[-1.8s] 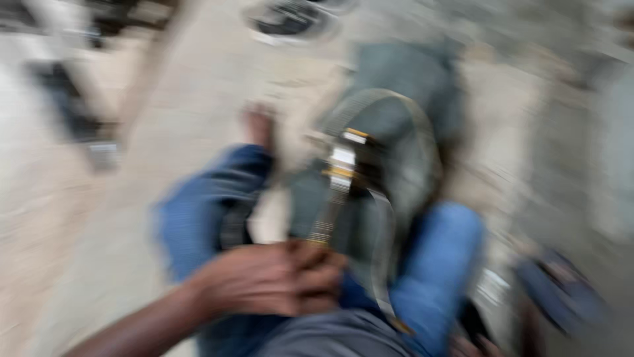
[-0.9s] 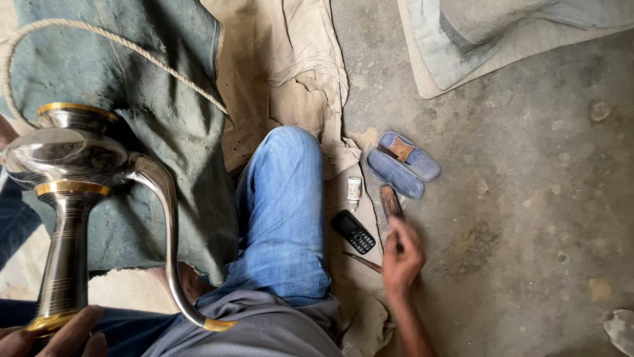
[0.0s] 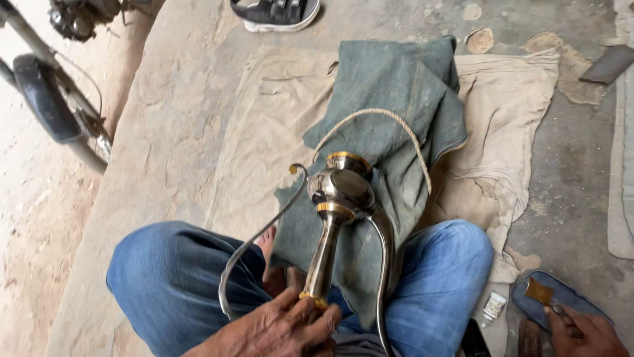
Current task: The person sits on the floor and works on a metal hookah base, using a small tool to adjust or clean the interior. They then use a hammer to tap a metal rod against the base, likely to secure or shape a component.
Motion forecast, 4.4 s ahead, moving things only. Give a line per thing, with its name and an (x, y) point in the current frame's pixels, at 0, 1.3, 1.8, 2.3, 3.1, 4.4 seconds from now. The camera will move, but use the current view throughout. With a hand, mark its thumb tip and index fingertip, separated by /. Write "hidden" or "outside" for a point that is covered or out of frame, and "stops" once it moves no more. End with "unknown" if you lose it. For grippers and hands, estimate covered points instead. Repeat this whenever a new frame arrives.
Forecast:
metal hookah base with gold bands: (339, 196) (286, 201) stops
small metal chisel rod: (565, 319) hidden hidden (39, 125) (352, 166) (343, 166)
dark wooden mallet stick: (530, 341) hidden hidden hidden (476, 312) (503, 240)
left hand: (313, 349)/(322, 332) (166, 203)/(178, 201) outside (40, 129)/(48, 122) (336, 181)/(366, 152) (326, 180)/(342, 165)

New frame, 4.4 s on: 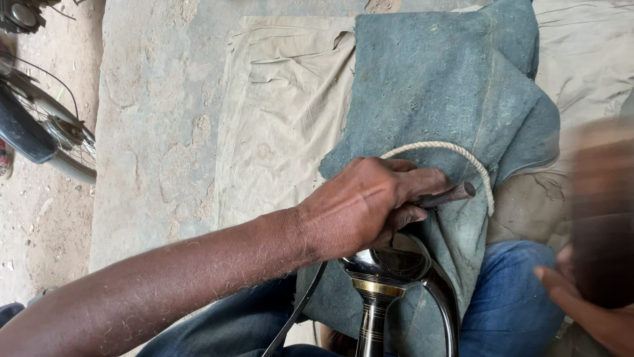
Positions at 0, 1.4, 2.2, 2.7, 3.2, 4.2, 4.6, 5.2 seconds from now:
small metal chisel rod: (444, 196) (436, 199) (399, 177) (410, 179) (430, 194) (396, 192) (389, 173) (378, 173)
dark wooden mallet stick: (602, 233) (570, 246) (600, 117) (546, 190) (615, 271) (585, 239) (581, 170) (537, 67)
left hand: (422, 218)/(440, 194) (415, 217)/(438, 193) (398, 207)/(396, 180) (402, 211)/(413, 174) (412, 211)/(433, 187) (393, 204)/(416, 178) (384, 199)/(392, 170) (384, 199)/(374, 184)
right hand: (524, 279)/(545, 267) (533, 274)/(559, 224) (560, 223)/(568, 170) (560, 242)/(582, 203) (546, 296)/(573, 280) (624, 272)/outside (617, 212)/(607, 135) (589, 168)/(561, 108)

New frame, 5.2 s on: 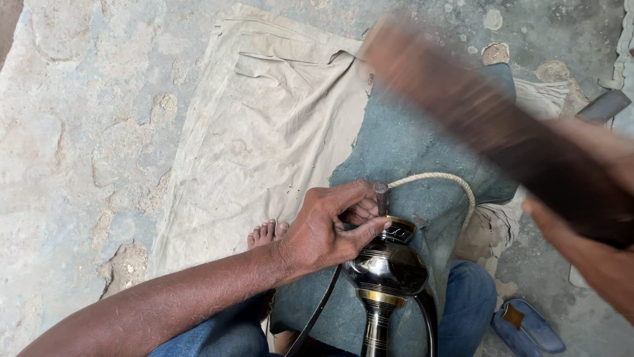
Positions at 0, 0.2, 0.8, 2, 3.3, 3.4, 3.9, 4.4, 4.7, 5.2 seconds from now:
metal hookah base with gold bands: (385, 276) (385, 276) (385, 276) (385, 276) (385, 276) (385, 276) (382, 272) (388, 312) (379, 300) (367, 278)
small metal chisel rod: (382, 201) (383, 203) (408, 205) (399, 200) (370, 196) (368, 204) (250, 199) (233, 203) (197, 186) (398, 152)
dark wooden mallet stick: (510, 139) (495, 198) (546, 198) (619, 232) (492, 154) (497, 179) (428, 281) (429, 316) (396, 312) (365, 306)
left hand: (385, 226)/(376, 211) (386, 227)/(380, 209) (398, 228)/(412, 200) (387, 221)/(402, 195) (380, 221)/(366, 212) (384, 218)/(373, 207) (268, 212)/(259, 200) (247, 214)/(240, 202) (209, 203)/(205, 188) (395, 179)/(392, 164)
right hand: (535, 221)/(524, 174) (532, 221)/(526, 185) (532, 279)/(549, 259) (572, 272)/(579, 226) (558, 200)/(528, 137) (568, 217)/(545, 152) (379, 348)/(392, 310) (383, 322)/(378, 289) (336, 339)/(308, 303) (305, 342)/(278, 276)

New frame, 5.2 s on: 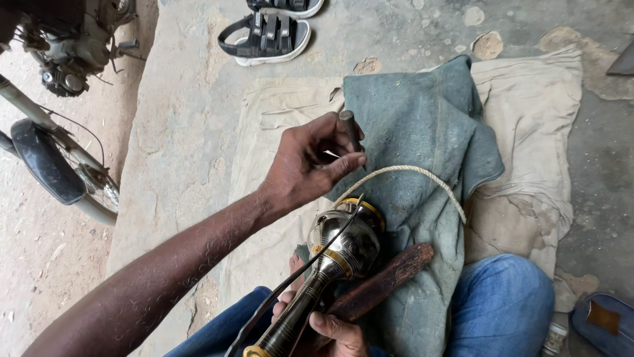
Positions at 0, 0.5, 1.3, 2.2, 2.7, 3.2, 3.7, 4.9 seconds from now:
metal hookah base with gold bands: (343, 246) (333, 268) (331, 243) (356, 264) (357, 263) (316, 252) (346, 258) (347, 232)
small metal chisel rod: (354, 139) (372, 203) (446, 283) (450, 319) (347, 183) (328, 122) (388, 154) (376, 169)
dark wooden mallet stick: (374, 288) (363, 290) hidden (468, 322) (441, 268) (344, 224) (426, 265) hidden
left hand: (358, 162)/(352, 150) (380, 226)/(380, 206) (429, 295)/(442, 286) (432, 313)/(441, 311) (356, 198)/(355, 189) (338, 145)/(336, 136) (391, 181)/(390, 176) (367, 187)/(367, 199)
right hand: (312, 315)/(296, 270) (301, 315)/(292, 284) (296, 335)/(293, 302) outside/(431, 351) outside/(393, 301) (305, 272)/(319, 233) (377, 324)/(392, 277) unknown

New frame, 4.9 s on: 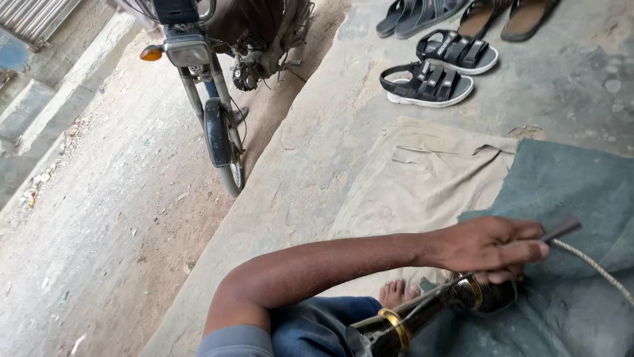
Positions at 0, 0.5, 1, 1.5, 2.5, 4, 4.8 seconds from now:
small metal chisel rod: (550, 236) (558, 233) (574, 226) (587, 276) (584, 283) (589, 277) (564, 257)
left hand: (536, 249)/(524, 261) (568, 238)/(579, 231) (550, 243)/(567, 237) (552, 272)/(587, 277) (588, 281)/(602, 288) (573, 264)/(608, 274) (546, 264)/(571, 254)

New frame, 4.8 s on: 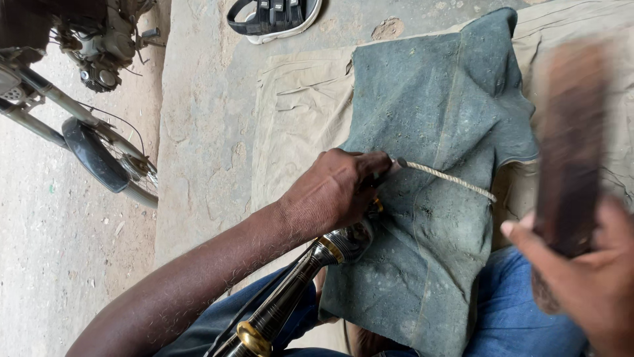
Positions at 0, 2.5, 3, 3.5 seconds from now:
small metal chisel rod: (386, 173) (243, 166) (228, 163) outside
left hand: (374, 188)/(391, 166) (252, 180)/(250, 165) (235, 177)/(235, 160) outside

